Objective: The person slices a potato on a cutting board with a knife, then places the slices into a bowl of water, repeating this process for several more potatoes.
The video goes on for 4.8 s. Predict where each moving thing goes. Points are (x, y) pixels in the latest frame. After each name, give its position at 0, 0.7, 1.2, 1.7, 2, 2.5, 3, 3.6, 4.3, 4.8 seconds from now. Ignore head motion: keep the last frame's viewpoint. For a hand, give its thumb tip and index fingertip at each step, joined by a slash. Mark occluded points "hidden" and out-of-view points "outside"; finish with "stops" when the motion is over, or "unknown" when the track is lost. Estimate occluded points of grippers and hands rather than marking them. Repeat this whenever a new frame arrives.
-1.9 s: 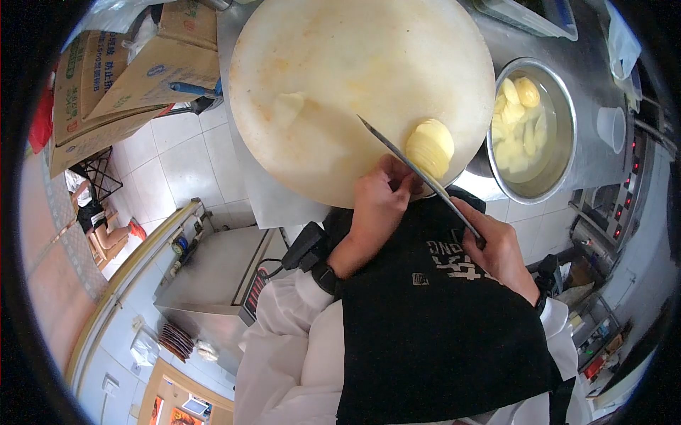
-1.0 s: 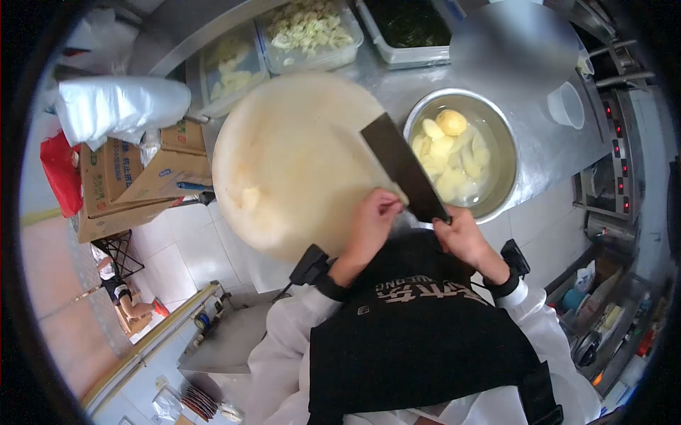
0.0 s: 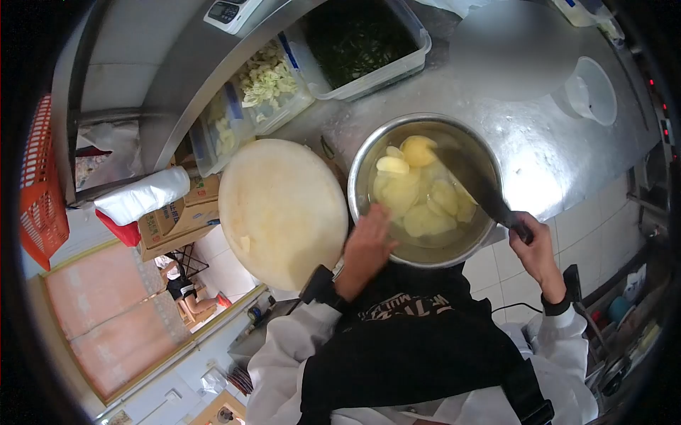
steel cleaver: (475, 185) (505, 166) (473, 194) (348, 244) (313, 245) (304, 249) (306, 242) (297, 248) (309, 276) (306, 264)
peeled whole potato: (419, 150) (448, 169) (360, 226) (278, 265) (274, 262) (263, 272) (266, 268) (276, 266) (279, 255) (279, 258)
left hand: (395, 241)/(390, 209) (446, 183)/(446, 154) (365, 243)/(348, 211) (253, 267)/(243, 258) (290, 271)/(263, 253) (279, 283)/(254, 265) (282, 279)/(269, 272) (295, 281)/(280, 274) (296, 273)/(285, 268) (301, 275)/(291, 274)
right hand: (511, 236)/(508, 218) (517, 219)/(516, 212) (482, 253)/(481, 247) (379, 294)/(374, 282) (343, 290)/(341, 276) (332, 287)/(330, 269) (330, 278)/(327, 264) (321, 290)/(313, 264) (344, 311)/(320, 278) (338, 300)/(318, 269)

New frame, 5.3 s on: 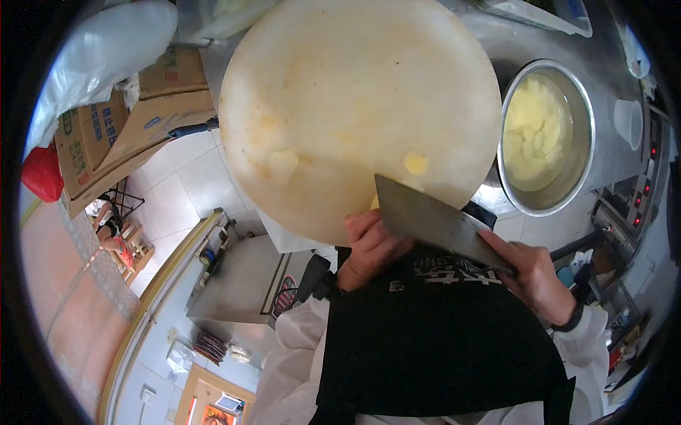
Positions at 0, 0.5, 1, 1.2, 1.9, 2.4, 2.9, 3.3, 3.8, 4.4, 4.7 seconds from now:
steel cleaver: (433, 220) (435, 211) (428, 211) (448, 248) (496, 188) (495, 184) (495, 182) (495, 181) (495, 179) (555, 190) (580, 194)
peeled whole potato: (377, 203) (379, 203) (393, 201) (397, 201) (407, 224) stops
few small potato slices: (415, 163) (415, 163) (415, 163) (415, 163) (423, 175) (405, 136) (396, 115) (405, 140) (403, 138) (452, 147) (533, 148)
left hand: (404, 232)/(404, 228) (407, 231)/(412, 228) (410, 231)/(409, 230) (404, 239)/(404, 235) (427, 189)/(423, 161) (407, 125)/(394, 115) (430, 174)/(430, 155) (402, 139)/(402, 135) (334, 140)/(337, 121) (428, 162)/(425, 111) (564, 220)/(582, 194)
right hand: (501, 278)/(486, 230) (497, 274)/(486, 223) (493, 266)/(481, 226) (506, 291)/(496, 244) (521, 260)/(517, 226) (513, 252)/(513, 221) (511, 251)/(511, 220) (509, 249)/(509, 220) (508, 248)/(508, 222) (544, 246)/(542, 243) (563, 243)/(561, 247)

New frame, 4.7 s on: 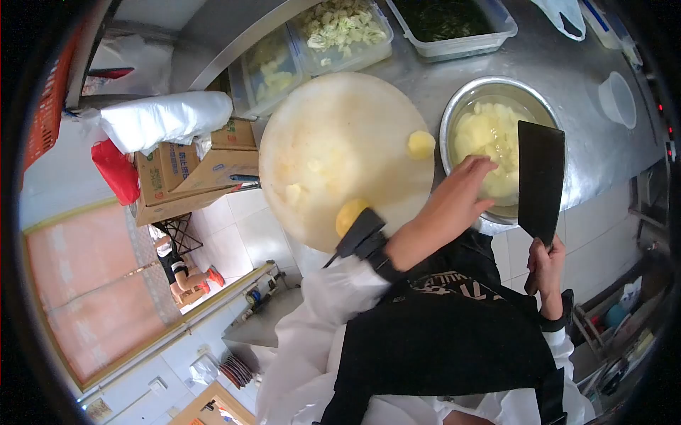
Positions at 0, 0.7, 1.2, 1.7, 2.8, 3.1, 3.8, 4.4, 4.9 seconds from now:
steel cleaver: (541, 183) (492, 165) (413, 196) (384, 216) (394, 240) (394, 244) (381, 228) (378, 220) (375, 222)
left hand: (489, 197)/(495, 166) (345, 229)/(332, 215) (355, 243)/(352, 224) (365, 233)/(357, 226) (366, 248)/(366, 240) (365, 249)/(364, 240) (368, 243)/(363, 235) stops
right hand: (537, 238)/(535, 243) (500, 212)/(502, 217) (452, 243)/(443, 217) (439, 252)/(413, 214) (444, 273)/(419, 227) (447, 271)/(421, 226) (434, 262)/(413, 221) (430, 257)/(409, 219) (428, 259)/(407, 221)

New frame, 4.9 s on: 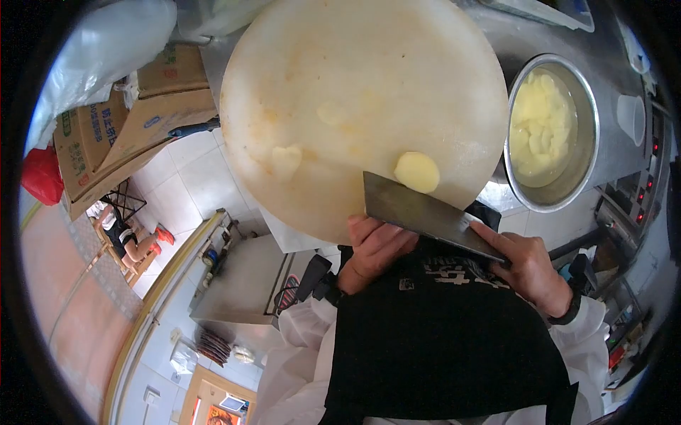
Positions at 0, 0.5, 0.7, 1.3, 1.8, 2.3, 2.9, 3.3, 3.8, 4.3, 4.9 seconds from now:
steel cleaver: (424, 212) (422, 212) (446, 253) (441, 250) (437, 248) (492, 160) (611, 190) (604, 187) (606, 177) (606, 184) (606, 172)
peeled whole potato: (383, 203) (393, 202) (396, 202) (396, 201) (398, 200) (391, 195) (420, 178) stops
stack of potato slices: (417, 171) (417, 171) (417, 171) (417, 171) (417, 171) (417, 171) (417, 171) (547, 101) (538, 114) (555, 121) (549, 121)
left hand: (406, 237)/(408, 233) (410, 236)/(408, 232) (403, 246)/(404, 237) (403, 244)/(404, 237) (403, 246)/(404, 239) (424, 214)/(428, 212) (525, 189)/(528, 180) (565, 114)/(565, 95) (580, 126)/(573, 125) (566, 135)/(572, 110) (580, 141)/(570, 138)
right hand: (494, 270)/(480, 224) (494, 272)/(478, 221) (514, 296)/(499, 247) (511, 293)/(494, 247) (507, 293)/(491, 248) (511, 235)/(506, 225) (592, 232)/(589, 240) (593, 229)/(591, 235) (599, 218)/(597, 225) (599, 224)/(597, 228) (599, 215)/(597, 218)

